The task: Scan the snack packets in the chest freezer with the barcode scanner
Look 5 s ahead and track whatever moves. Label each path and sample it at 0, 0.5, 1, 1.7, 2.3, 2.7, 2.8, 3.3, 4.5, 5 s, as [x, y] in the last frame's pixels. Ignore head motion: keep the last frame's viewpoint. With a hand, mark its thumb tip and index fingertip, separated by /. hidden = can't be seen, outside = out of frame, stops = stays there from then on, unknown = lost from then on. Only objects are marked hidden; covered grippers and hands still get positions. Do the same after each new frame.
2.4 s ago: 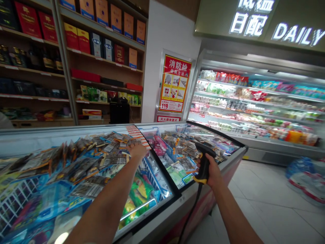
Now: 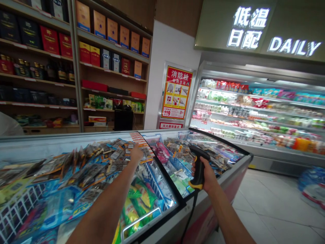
black and yellow barcode scanner: [199, 166] [203, 167] [204, 168] [194, 168] [195, 167] [197, 167] [196, 167] [198, 167] [214, 173] [198, 173]
clear snack packet with orange edge: hidden hidden [178, 157] [171, 151] [171, 151] [162, 150] [158, 150] [145, 152] hidden hidden
left hand: [139, 152]/[138, 144] [163, 151]/[165, 144] [177, 161]/[178, 160] [171, 154]/[172, 149] [170, 153]/[172, 148] unknown
right hand: [199, 157]/[197, 161] [203, 159]/[200, 161] [204, 159]/[201, 163] [195, 158]/[191, 163] [196, 157]/[191, 160] [197, 158]/[193, 160] [197, 158]/[193, 161] [199, 159]/[196, 162] [215, 164]/[211, 167] [198, 162]/[195, 167]

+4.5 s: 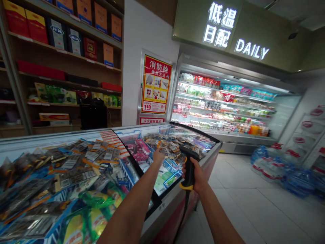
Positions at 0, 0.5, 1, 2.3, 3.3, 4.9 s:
black and yellow barcode scanner: [189, 166] [173, 169] [172, 167] [180, 162] [185, 164] [177, 167]
clear snack packet with orange edge: hidden hidden [129, 146] [101, 150] hidden hidden
clear snack packet with orange edge: hidden hidden hidden hidden [159, 153] [154, 148]
right hand: [189, 157]/[186, 161] [173, 158]/[170, 163] [172, 156]/[168, 161] [179, 155]/[177, 158] [184, 155]/[182, 159] [178, 155]/[174, 159]

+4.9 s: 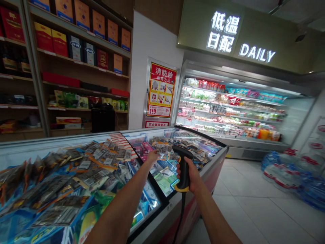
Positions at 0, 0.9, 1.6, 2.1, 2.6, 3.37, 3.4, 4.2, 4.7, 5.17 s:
black and yellow barcode scanner: [183, 168] [182, 167] [189, 166] [197, 167] [191, 167] [184, 170] [183, 170] [182, 167] [181, 167] [188, 165]
clear snack packet with orange edge: [160, 150] [127, 158] hidden hidden hidden hidden hidden hidden hidden hidden
clear snack packet with orange edge: hidden hidden hidden hidden [165, 156] [160, 150] [159, 149] [153, 144] [129, 153] [128, 156]
left hand: [161, 157]/[162, 154] [130, 159]/[130, 157] [131, 156]/[130, 153] [177, 163]/[178, 157] [162, 159]/[162, 157] [157, 151]/[158, 151] [156, 150]/[157, 150] [150, 147]/[151, 146] [129, 154]/[129, 153] [135, 159]/[137, 155]
right hand: [184, 157]/[180, 161] [182, 158]/[180, 161] [189, 158]/[187, 160] [197, 159]/[195, 162] [191, 158]/[188, 161] [184, 159]/[181, 164] [183, 160]/[180, 164] [181, 158]/[178, 162] [181, 158]/[178, 161] [188, 157]/[185, 160]

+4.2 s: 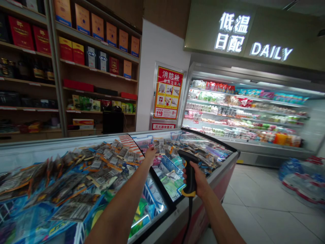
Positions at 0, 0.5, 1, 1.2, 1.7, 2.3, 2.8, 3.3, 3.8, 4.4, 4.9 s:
black and yellow barcode scanner: [190, 171] [189, 171] [196, 170] [199, 171] [212, 172] [210, 175] [182, 170] [174, 169] [173, 169] [177, 168] [174, 161]
clear snack packet with orange edge: [160, 146] [136, 154] [135, 157] hidden hidden hidden hidden hidden hidden hidden hidden
clear snack packet with orange edge: hidden hidden hidden hidden hidden [182, 164] [158, 151] [150, 152] [151, 151] [155, 151] [158, 149]
left hand: [157, 149]/[158, 148] [137, 156]/[136, 155] [143, 161]/[145, 157] [134, 159]/[135, 156] [163, 157]/[163, 153] [183, 174]/[180, 165] [157, 159]/[152, 148] [149, 159]/[145, 149] [151, 158]/[147, 148] [154, 158]/[150, 148] [158, 156]/[154, 147]
right hand: [189, 162]/[185, 166] [188, 162]/[185, 164] [196, 161]/[192, 164] [199, 162]/[196, 165] [211, 165]/[209, 167] [209, 166]/[206, 170] [182, 159]/[178, 163] [173, 158]/[170, 162] [173, 157]/[170, 162] [177, 156]/[174, 160] [174, 151]/[172, 156]

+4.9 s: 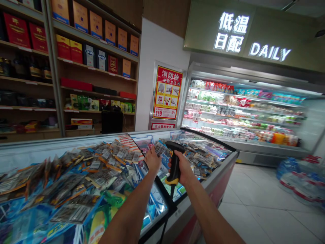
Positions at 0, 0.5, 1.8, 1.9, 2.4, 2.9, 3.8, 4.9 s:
black and yellow barcode scanner: [175, 161] [183, 166] [189, 164] [188, 163] [184, 162] [185, 164] [201, 165] [185, 169]
clear snack packet with orange edge: [158, 149] [149, 153] [132, 156] hidden hidden hidden hidden hidden
left hand: [158, 156]/[154, 147] [149, 159]/[144, 150] [140, 159]/[141, 155] [142, 159]/[143, 156] [135, 157]/[132, 151] [145, 156]/[140, 150] [180, 164]/[175, 157] unknown
right hand: [175, 151]/[172, 157] [183, 155]/[181, 160] [188, 154]/[186, 158] [187, 154]/[186, 157] [183, 154]/[181, 157] [184, 155]/[182, 159] [200, 157]/[199, 160] [183, 159]/[181, 163]

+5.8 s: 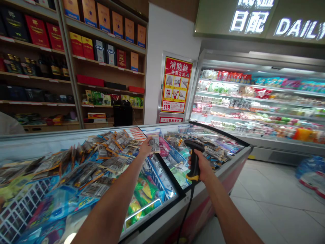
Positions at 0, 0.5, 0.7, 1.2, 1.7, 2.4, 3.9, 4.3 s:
black and yellow barcode scanner: [194, 159] [201, 157] [206, 158] [223, 162] [234, 160] [212, 158] [187, 156] [193, 158]
clear snack packet with orange edge: hidden hidden hidden hidden [212, 156] [181, 151] [165, 144] hidden
right hand: [193, 150]/[191, 153] [201, 150]/[199, 154] [206, 150]/[205, 154] [222, 154]/[221, 157] [233, 153]/[232, 156] [211, 150]/[210, 154] [185, 147]/[184, 151] [191, 149]/[189, 151]

